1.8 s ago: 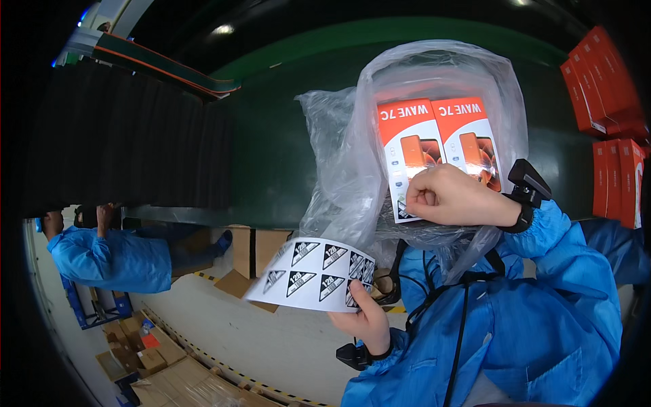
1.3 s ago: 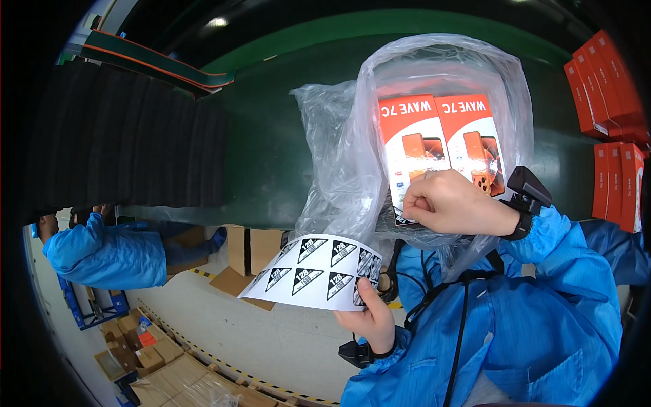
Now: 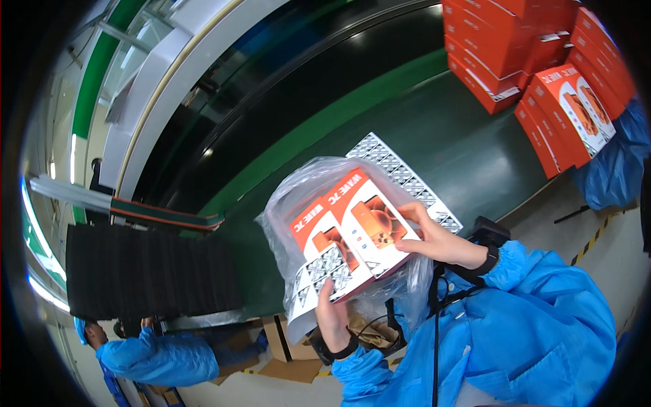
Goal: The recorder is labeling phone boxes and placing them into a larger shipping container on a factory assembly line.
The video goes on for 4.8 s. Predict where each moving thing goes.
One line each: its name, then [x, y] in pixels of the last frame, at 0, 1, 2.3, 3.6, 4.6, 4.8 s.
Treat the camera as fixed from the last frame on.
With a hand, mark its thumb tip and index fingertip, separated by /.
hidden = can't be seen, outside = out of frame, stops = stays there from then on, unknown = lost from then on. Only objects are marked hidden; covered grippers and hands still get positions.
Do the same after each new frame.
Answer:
red and white WAVE 7C phone box: [328, 244] [570, 91] [576, 98] stops
red and white WAVE 7C phone box: [374, 221] [590, 89] [595, 87] stops
white sheet of triangular stickers: [317, 285] [584, 138] [463, 136] [468, 144] stops
clear plastic bag: [341, 229] [341, 229] [320, 278] [385, 329] [375, 309] [373, 306]
left hand: [323, 280]/[321, 265] [585, 138]/[583, 135] [372, 299]/[359, 281] [393, 362]/[381, 355] [355, 289]/[350, 288] [353, 300]/[349, 299]
right hand: [398, 247]/[396, 213] [609, 110]/[602, 106] [483, 146]/[486, 132] [391, 345]/[384, 349] [382, 267]/[377, 260] [393, 264]/[388, 256]

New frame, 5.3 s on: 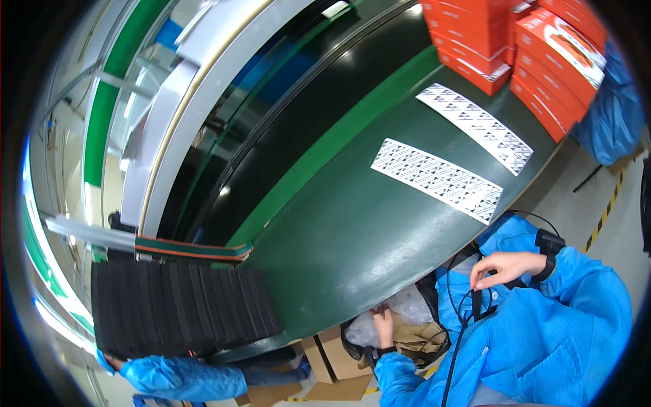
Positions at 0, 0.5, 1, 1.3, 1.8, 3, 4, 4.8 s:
left hand: [386, 310]/[375, 303] [376, 319]/[371, 310] [372, 320]/[365, 312] [371, 319]/[364, 314] [371, 324]/[362, 321] [516, 293]/[556, 298] [619, 142]/[637, 135] unknown

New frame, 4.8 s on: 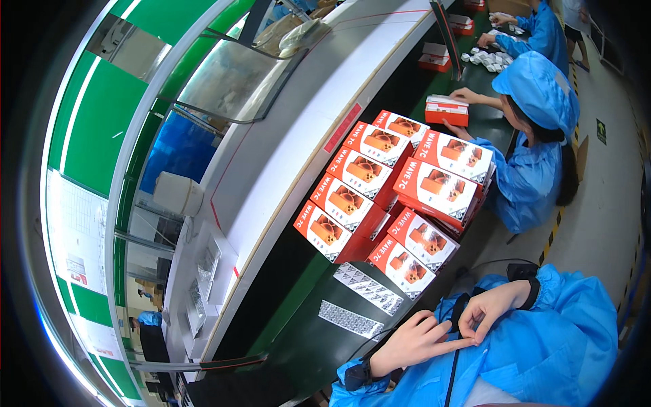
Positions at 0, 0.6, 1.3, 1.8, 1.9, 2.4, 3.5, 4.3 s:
left hand: [441, 338]/[474, 335] [484, 331]/[512, 315] outside/[546, 399] unknown
right hand: [479, 342]/[477, 340] [520, 315]/[517, 315] [556, 396]/[550, 396] unknown

